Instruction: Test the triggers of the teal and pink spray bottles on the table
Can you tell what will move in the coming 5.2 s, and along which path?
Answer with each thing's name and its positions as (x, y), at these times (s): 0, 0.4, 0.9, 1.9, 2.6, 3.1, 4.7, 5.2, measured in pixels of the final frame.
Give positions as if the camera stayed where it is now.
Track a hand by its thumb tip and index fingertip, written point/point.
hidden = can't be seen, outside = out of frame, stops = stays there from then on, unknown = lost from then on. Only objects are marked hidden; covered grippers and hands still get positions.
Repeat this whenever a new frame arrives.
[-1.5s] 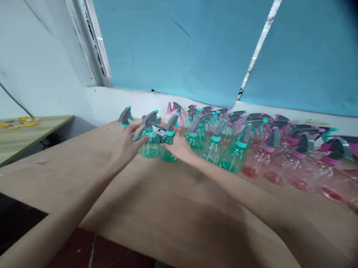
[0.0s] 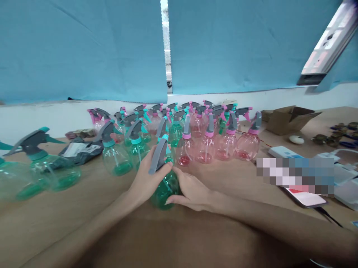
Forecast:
teal spray bottle with grey trigger head: (164, 179) (158, 174) (156, 176) hidden (155, 177) (155, 177) hidden (153, 178)
left hand: (171, 162)/(167, 148) (165, 157)/(166, 148) (162, 160)/(165, 145) unknown
right hand: (164, 205)/(166, 168) (165, 205)/(162, 170) (167, 211)/(162, 172) (169, 208)/(164, 177) stops

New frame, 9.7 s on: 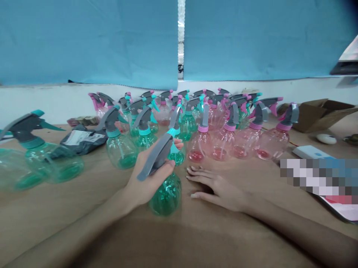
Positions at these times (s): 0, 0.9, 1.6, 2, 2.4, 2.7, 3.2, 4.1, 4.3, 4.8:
left hand: (174, 162)/(180, 143) (174, 161)/(179, 150) (172, 163)/(176, 159) (170, 163)/(175, 161) (173, 163)/(178, 156) (174, 164)/(179, 155) (174, 163)/(178, 157) (174, 161)/(180, 154) (173, 162)/(179, 155) (175, 161)/(180, 150)

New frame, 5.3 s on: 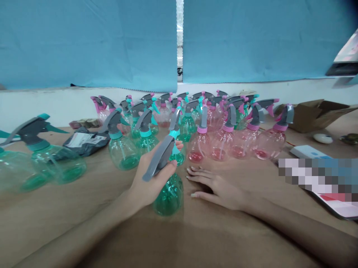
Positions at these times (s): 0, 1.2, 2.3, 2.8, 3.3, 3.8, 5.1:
teal spray bottle with grey trigger head: (167, 181) (124, 186) (103, 155) (97, 156) (89, 153) stops
teal spray bottle with grey trigger head: (121, 144) (121, 144) (116, 152) (117, 152) (116, 181) (174, 197) (176, 182)
left hand: (175, 160)/(179, 150) (118, 185)/(113, 163) (84, 154)/(83, 154) (69, 169)/(67, 155) (96, 189)/(95, 165) (190, 173)/(177, 145) (186, 165)/(185, 146)
right hand: (195, 198)/(186, 177) (95, 241)/(122, 184) (104, 157)/(127, 137) (103, 160)/(124, 146) (103, 190)/(127, 165) (164, 219)/(176, 184) (172, 218)/(172, 171)

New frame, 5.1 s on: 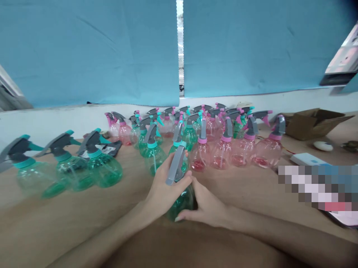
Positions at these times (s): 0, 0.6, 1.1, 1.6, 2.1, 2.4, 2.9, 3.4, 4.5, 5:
teal spray bottle with grey trigger head: (180, 188) (166, 191) (168, 192) (177, 189) (176, 188) (177, 188) (179, 187) (179, 188) (178, 188) (182, 187)
left hand: (189, 172)/(188, 155) (174, 176)/(177, 155) (179, 175)/(180, 162) (185, 174)/(192, 154) (185, 172)/(191, 159) (186, 172)/(191, 154) (187, 171)/(190, 154) stops
right hand: (177, 222)/(177, 178) (191, 215)/(184, 190) (194, 202)/(187, 187) (193, 199)/(186, 184) (192, 197)/(185, 183) stops

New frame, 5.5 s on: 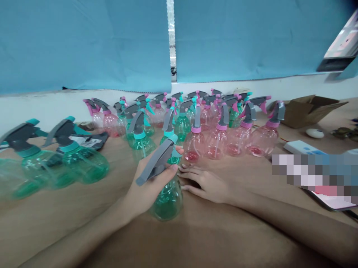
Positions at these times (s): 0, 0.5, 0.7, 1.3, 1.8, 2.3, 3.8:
left hand: (177, 164)/(181, 145) (175, 165)/(179, 145) (175, 166)/(179, 143) (170, 166)/(176, 162) (173, 163)/(176, 151) (175, 167)/(178, 149) (174, 167)/(175, 149)

